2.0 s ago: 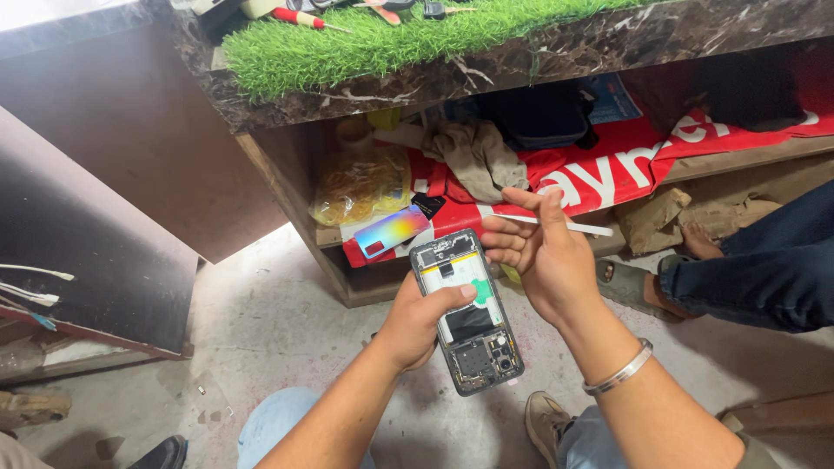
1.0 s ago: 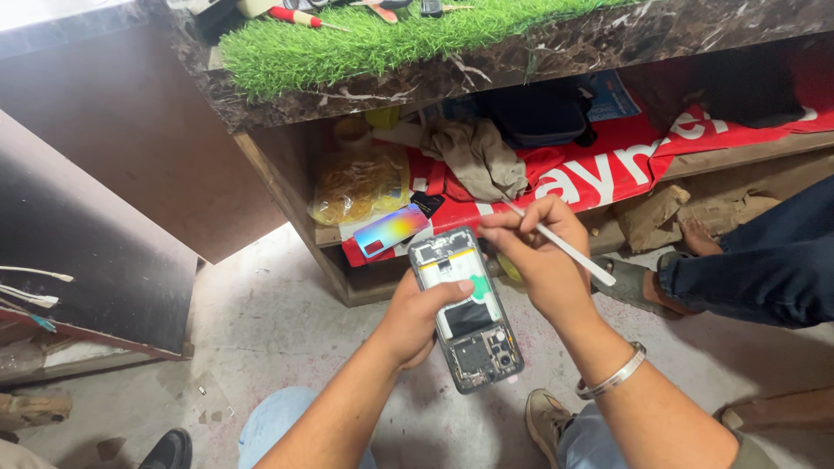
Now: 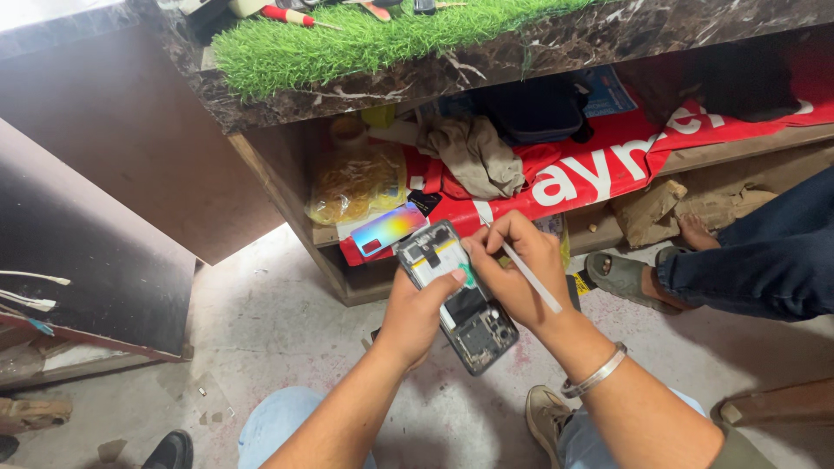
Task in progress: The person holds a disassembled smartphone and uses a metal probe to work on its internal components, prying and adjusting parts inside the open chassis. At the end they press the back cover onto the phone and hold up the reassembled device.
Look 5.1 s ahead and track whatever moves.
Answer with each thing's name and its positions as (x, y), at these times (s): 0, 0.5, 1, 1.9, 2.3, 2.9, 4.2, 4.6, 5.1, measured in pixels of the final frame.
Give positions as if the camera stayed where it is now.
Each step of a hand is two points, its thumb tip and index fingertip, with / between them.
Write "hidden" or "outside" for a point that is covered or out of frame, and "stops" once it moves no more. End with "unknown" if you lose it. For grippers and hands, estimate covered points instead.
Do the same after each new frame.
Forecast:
opened smartphone chassis: (456, 297) (457, 302) (453, 299) (452, 300) (463, 311) (462, 307) (464, 308) (466, 315) (466, 300)
thin metal probe: (526, 271) (520, 272) (516, 271) (516, 269) (525, 266) (541, 252) (543, 243) (522, 259) (551, 243)
right hand: (468, 243)/(494, 248) (470, 245)/(493, 251) (466, 254)/(491, 256) (466, 256)/(492, 255) (472, 242)/(500, 252) (491, 224)/(513, 235) (490, 224)/(521, 215) (474, 238)/(496, 238) (497, 218)/(527, 221)

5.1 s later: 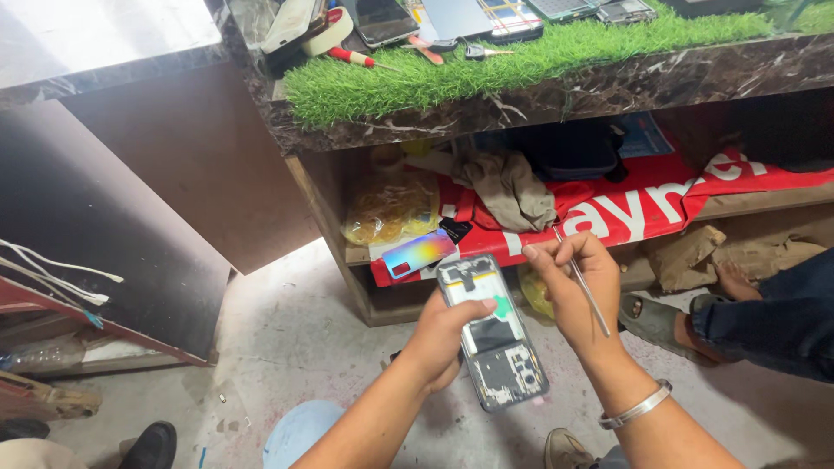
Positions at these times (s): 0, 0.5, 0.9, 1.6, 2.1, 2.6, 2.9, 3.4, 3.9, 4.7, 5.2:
opened smartphone chassis: (491, 331) (468, 300) (459, 298) (458, 301) (466, 313) (467, 319) (466, 323) (482, 322) (499, 345) (494, 351) (478, 325)
thin metal probe: (581, 280) (567, 301) (534, 311) (533, 306) (529, 308) (527, 312) (517, 306) (538, 292) (554, 292) (559, 294) (572, 285)
left hand: (489, 304)/(492, 277) (467, 282)/(464, 258) (461, 276)/(466, 254) (459, 280)/(464, 259) (465, 290)/(458, 262) (463, 296)/(459, 271) (464, 297)/(460, 271) (478, 295)/(483, 263) (501, 318)/(508, 286) (498, 326)/(510, 290) (475, 298)/(484, 268)
right hand: (527, 251)/(558, 256) (536, 260)/(531, 250) (496, 289)/(503, 284) (494, 288)/(507, 293) (492, 286)/(505, 286) (489, 288)/(505, 294) (485, 286)/(496, 287) (493, 283)/(496, 270) (517, 261)/(529, 265) (513, 257)/(537, 265) (512, 273)/(538, 264)

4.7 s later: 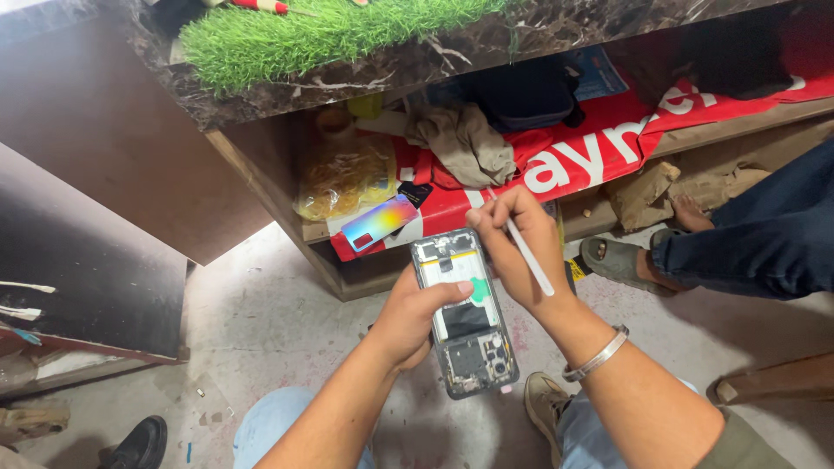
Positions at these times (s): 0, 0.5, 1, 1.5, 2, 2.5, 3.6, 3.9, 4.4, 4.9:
opened smartphone chassis: (464, 313) (445, 289) (447, 291) (460, 304) (462, 310) (460, 309) (457, 316) stops
thin metal probe: (524, 248) (534, 237) (510, 266) (536, 234) (520, 250) (542, 226) (528, 249) (508, 261) (506, 262) (513, 260)
left hand: (465, 287)/(475, 249) (439, 263)/(446, 230) (451, 270)/(444, 234) (461, 281)/(467, 247) (464, 284)/(474, 249) (462, 287)/(475, 246) (460, 293)/(475, 253) stops
right hand: (475, 215)/(499, 221) (474, 232)/(499, 219) (462, 239)/(490, 240) (494, 208)/(518, 205) (469, 229)/(492, 229) (486, 218)/(519, 204) (472, 236)/(498, 232) (466, 228)/(485, 231) (466, 228)/(484, 233) (466, 228)/(491, 233)

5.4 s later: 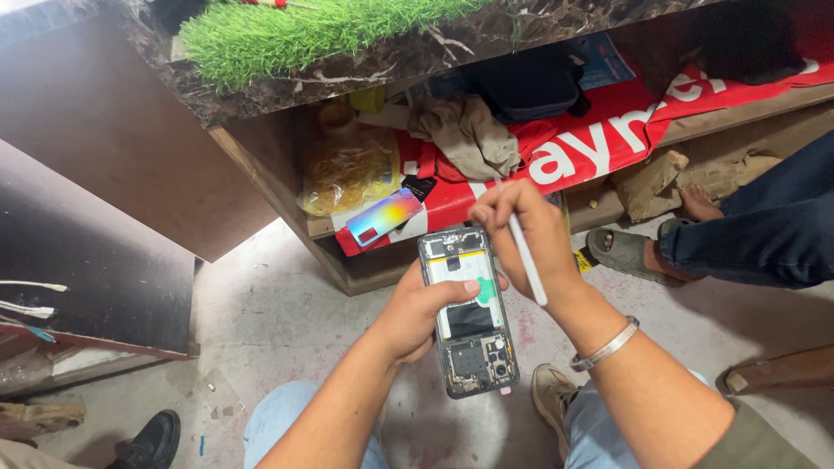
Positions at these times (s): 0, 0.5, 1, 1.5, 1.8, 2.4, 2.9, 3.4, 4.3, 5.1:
opened smartphone chassis: (468, 311) (460, 301) (456, 302) (457, 299) (430, 282) (406, 240) (404, 242) (418, 246) (432, 252) (428, 249)
thin metal probe: (521, 245) (520, 256) (501, 260) (551, 221) (560, 208) outside outside outside hidden outside
left hand: (470, 288)/(483, 249) (465, 278)/(464, 244) (465, 286)/(461, 245) (458, 276)/(464, 240) (429, 257)/(437, 231) (404, 224)/(407, 205) (404, 223)/(402, 201) (412, 228)/(414, 212) (423, 229)/(427, 214) (420, 229)/(424, 214)
right hand: (480, 211)/(503, 215) (474, 231)/(506, 235) (471, 244)/(490, 232) (521, 208)/(525, 204) (533, 191)/(551, 175) outside outside outside outside/(353, 427) outside

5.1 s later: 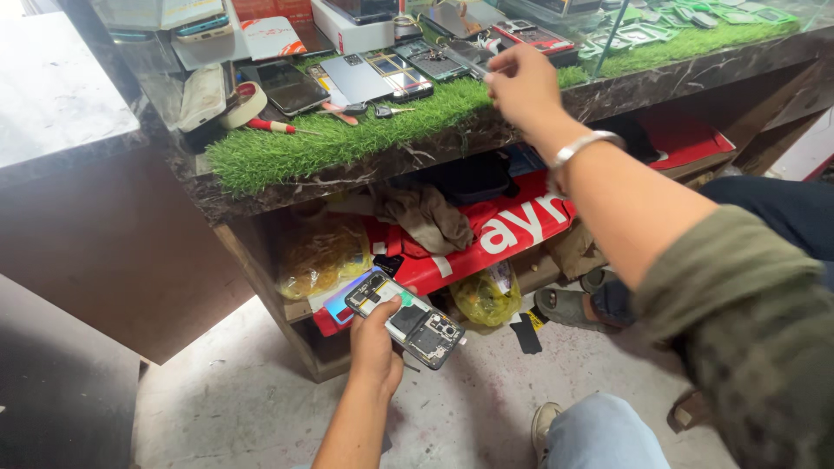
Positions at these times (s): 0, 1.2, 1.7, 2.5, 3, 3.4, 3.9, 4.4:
opened smartphone chassis: (405, 318) (388, 304) (460, 293) (447, 326) (461, 338) (452, 332) (448, 334) (433, 359)
left hand: (397, 300)/(399, 287) (374, 290)/(370, 272) (407, 309)/(418, 291) (446, 319)/(446, 311) (460, 332)/(459, 315) (447, 322)/(451, 316) (446, 323)/(447, 318) (434, 344)/(429, 337)
right hand: (485, 71)/(490, 60) (466, 289)/(448, 283) (503, 261)/(510, 238) (473, 280)/(467, 261) (477, 280)/(472, 281) (500, 263)/(483, 257) (481, 282)/(481, 271) (457, 311)/(463, 303)

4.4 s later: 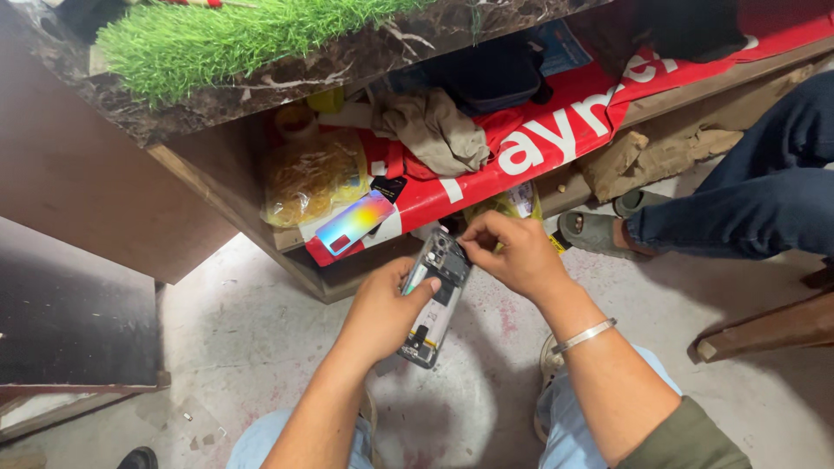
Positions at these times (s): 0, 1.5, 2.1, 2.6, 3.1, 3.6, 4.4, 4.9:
opened smartphone chassis: (434, 297) (435, 267) (418, 251) (407, 250) (402, 247) (421, 260) (411, 252) (406, 248)
left hand: (434, 282)/(431, 273) (430, 257)/(435, 247) (414, 245)/(407, 225) (410, 245)/(392, 216) (407, 245)/(387, 219) (422, 253)/(402, 227) (407, 244)/(389, 213) (408, 245)/(384, 214)
right hand: (464, 245)/(471, 236) (491, 209)/(504, 190) (467, 225)/(487, 200) (450, 244)/(457, 233) (449, 249)/(453, 237) (452, 247)/(457, 241) (491, 215)/(493, 209) (447, 239)/(456, 231)

